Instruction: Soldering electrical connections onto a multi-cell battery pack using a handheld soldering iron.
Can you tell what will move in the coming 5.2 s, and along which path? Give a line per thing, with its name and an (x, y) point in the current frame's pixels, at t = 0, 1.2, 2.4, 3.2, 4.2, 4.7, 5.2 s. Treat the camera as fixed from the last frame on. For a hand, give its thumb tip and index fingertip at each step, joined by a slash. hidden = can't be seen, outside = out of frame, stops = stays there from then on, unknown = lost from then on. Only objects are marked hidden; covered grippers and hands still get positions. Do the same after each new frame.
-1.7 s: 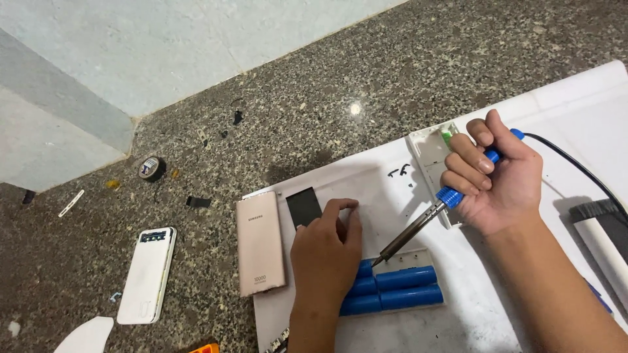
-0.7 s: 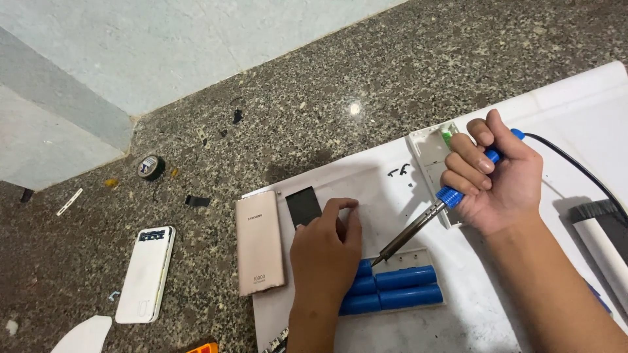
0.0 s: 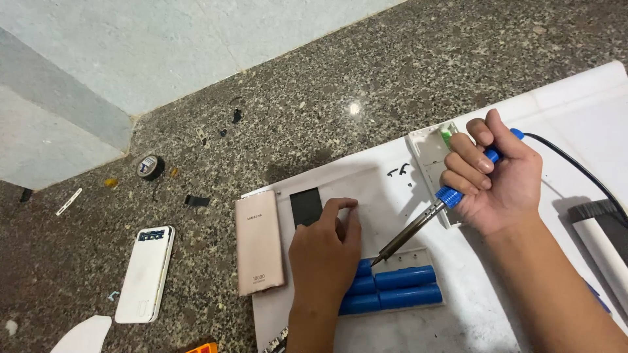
left hand: (354, 217)/(356, 209) (353, 218)/(354, 208) (350, 215)/(353, 207) (352, 215)/(354, 207) (344, 207)/(350, 210) (365, 225)/(352, 206) (365, 225)/(355, 206)

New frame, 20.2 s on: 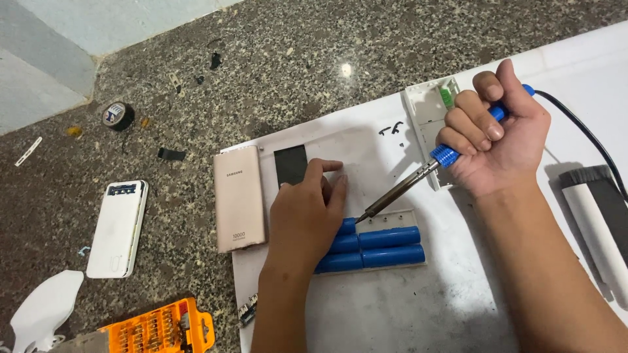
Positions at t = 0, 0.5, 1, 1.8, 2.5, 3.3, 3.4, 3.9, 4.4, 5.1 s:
blue-handled soldering iron: (444, 157) (443, 158) (444, 158) (492, 140) (429, 178) (430, 155) (434, 155) (434, 154) (436, 152) (439, 152)
right hand: (503, 63)/(497, 98) (503, 63)/(496, 98) (504, 62)/(495, 97) (594, 44)/(573, 82) (490, 86)/(476, 115) (490, 62)/(475, 90) (490, 61)/(481, 92) (488, 59)/(479, 93) (495, 59)/(484, 91) (497, 59)/(486, 91)

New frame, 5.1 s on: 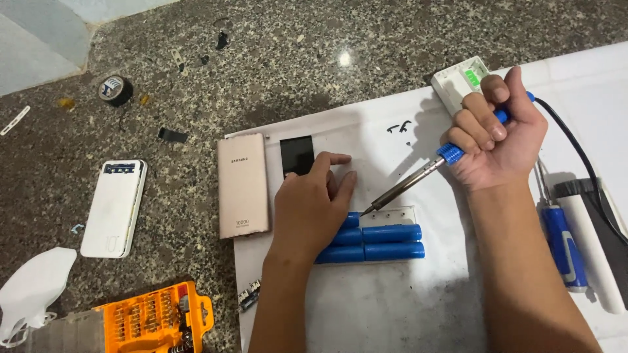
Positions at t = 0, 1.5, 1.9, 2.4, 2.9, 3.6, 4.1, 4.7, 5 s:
blue-handled soldering iron: (448, 155) (444, 160) (457, 157) (468, 161) (470, 160) (480, 161) (471, 159) (450, 161) (443, 162)
pair of blue battery cells: (394, 242) (394, 242) (394, 242) (394, 241) (393, 233) (398, 205) (303, 182) (299, 190) (299, 190)
left hand: (352, 177)/(346, 166) (351, 173)/(346, 167) (378, 198)/(365, 172) (393, 238)/(389, 217) (409, 257)/(397, 215) (406, 220)/(392, 202) (312, 194)/(296, 176) (364, 179)/(366, 169) (362, 184)/(371, 171)
right hand: (515, 69)/(502, 100) (504, 72)/(494, 102) (525, 67)/(513, 97) (537, 64)/(521, 92) (540, 64)/(526, 90) (553, 60)/(543, 88) (541, 60)/(529, 90) (517, 64)/(501, 94) (508, 65)/(492, 95)

